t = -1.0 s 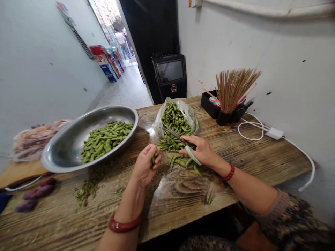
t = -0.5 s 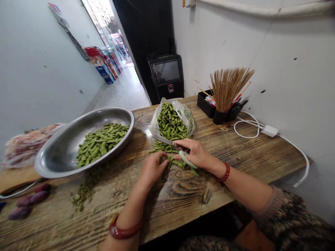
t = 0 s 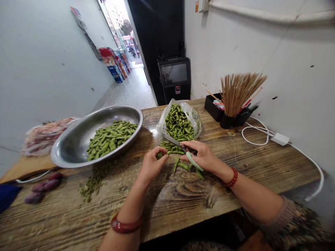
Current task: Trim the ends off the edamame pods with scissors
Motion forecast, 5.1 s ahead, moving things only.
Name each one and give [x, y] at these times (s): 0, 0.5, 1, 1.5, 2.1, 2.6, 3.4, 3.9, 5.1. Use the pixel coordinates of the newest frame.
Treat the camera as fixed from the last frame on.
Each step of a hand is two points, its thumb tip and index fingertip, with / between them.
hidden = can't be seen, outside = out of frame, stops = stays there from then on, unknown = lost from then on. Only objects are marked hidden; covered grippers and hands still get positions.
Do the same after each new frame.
scissors with pale green handles: [184, 149] [182, 151] [180, 155] [180, 155] [181, 156] [183, 151] [182, 153] [185, 148] [184, 151]
handful of green edamame pods: [160, 155] [153, 154] [156, 155] [157, 155] [157, 155] [153, 157] [156, 158] [153, 157] [156, 153]
left hand: [168, 156]/[168, 153] [164, 152]/[162, 149] [169, 154]/[167, 151] [169, 153]/[168, 151] [170, 154]/[169, 153] [161, 149]/[158, 147] [163, 151]/[161, 151] [155, 146]/[156, 149] [168, 153]/[164, 151]
right hand: [181, 159]/[180, 145] [181, 163]/[177, 145] [180, 167]/[176, 149] [180, 167]/[176, 149] [180, 168]/[176, 152] [180, 163]/[178, 145] [180, 164]/[178, 148] [181, 159]/[180, 145] [181, 161]/[179, 145]

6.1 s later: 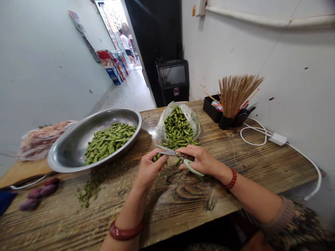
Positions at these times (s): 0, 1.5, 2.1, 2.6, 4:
scissors with pale green handles: [181, 158] [181, 155] [184, 151] [189, 143] [193, 135]
handful of green edamame pods: [158, 157] [153, 158] [153, 163] [98, 121] hidden
left hand: [169, 156]/[169, 155] [161, 152]/[158, 151] [160, 150]/[158, 151] [109, 117]/[109, 115] [172, 157]/[171, 152]
right hand: [181, 169]/[176, 153] [180, 167]/[177, 151] [181, 161]/[180, 147] [184, 152]/[184, 138] [188, 144]/[189, 131]

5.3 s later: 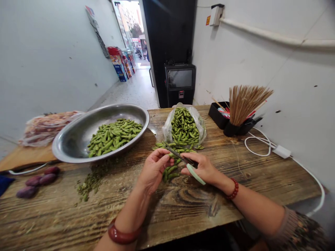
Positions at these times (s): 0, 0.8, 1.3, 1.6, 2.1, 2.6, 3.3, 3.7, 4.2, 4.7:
handful of green edamame pods: [170, 155] [168, 155] [170, 157] [170, 157] [165, 152] [167, 154] [166, 157] [165, 157] stops
left hand: [171, 156]/[169, 154] [169, 155]/[168, 152] [175, 158]/[173, 155] [175, 159]/[174, 156] [170, 155]/[168, 148] [171, 157]/[169, 151] [171, 158]/[174, 156] stops

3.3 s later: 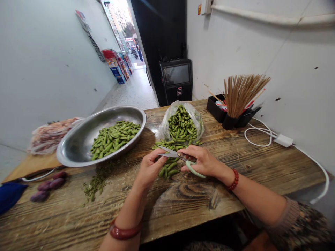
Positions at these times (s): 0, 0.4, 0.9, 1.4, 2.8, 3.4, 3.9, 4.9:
scissors with pale green handles: [183, 159] [184, 158] [185, 157] [184, 158] [188, 150] [184, 155] [182, 158] [183, 158]
right hand: [183, 171]/[178, 153] [184, 170]/[179, 155] [184, 170]/[179, 150] [184, 169]/[180, 154] [184, 158]/[183, 145] [182, 167]/[178, 150] [182, 171]/[177, 151] [181, 172]/[178, 154]

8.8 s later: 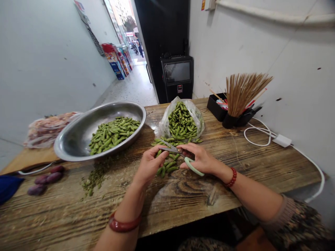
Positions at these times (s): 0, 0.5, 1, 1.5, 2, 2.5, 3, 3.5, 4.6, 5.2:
handful of green edamame pods: [159, 153] [159, 154] [155, 149] [155, 155] [155, 155] [150, 156] [155, 159] [156, 164] [156, 155] [157, 155]
left hand: [169, 152]/[170, 150] [169, 153]/[171, 151] [162, 148]/[158, 146] [164, 149]/[160, 147] [164, 150]/[160, 149] [154, 146]/[153, 143] [164, 150]/[160, 156] [161, 168]/[162, 167] [169, 154]/[168, 152] [170, 155]/[169, 152]
right hand: [181, 168]/[177, 148] [182, 167]/[178, 151] [182, 160]/[181, 145] [181, 166]/[178, 148] [181, 164]/[179, 149] [182, 159]/[180, 146] [182, 160]/[181, 146] [182, 160]/[181, 146] [181, 170]/[177, 149] [181, 167]/[178, 152]

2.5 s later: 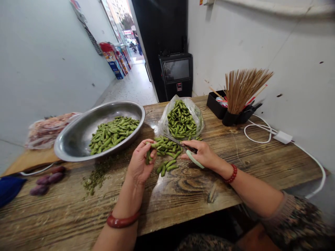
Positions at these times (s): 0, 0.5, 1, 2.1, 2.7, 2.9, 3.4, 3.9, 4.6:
scissors with pale green handles: [185, 148] [186, 149] [186, 148] [181, 154] [182, 153] [184, 149] [181, 152] [181, 153] [183, 150]
handful of green edamame pods: [149, 155] [155, 158] [157, 163] [156, 154] [156, 154] [153, 152] [152, 155] [154, 154] [153, 159]
left hand: [153, 145]/[153, 143] [163, 149]/[160, 155] [161, 167]/[162, 166] [169, 153]/[168, 151] [169, 154]/[168, 151] [165, 150]/[162, 149] [162, 149]/[158, 148] [164, 149]/[160, 149] [162, 147]/[159, 148]
right hand: [182, 158]/[180, 144] [182, 158]/[180, 145] [182, 158]/[180, 144] [181, 169]/[176, 148] [181, 166]/[177, 151] [181, 162]/[179, 146] [180, 166]/[177, 147] [180, 167]/[177, 147] [181, 161]/[179, 147]

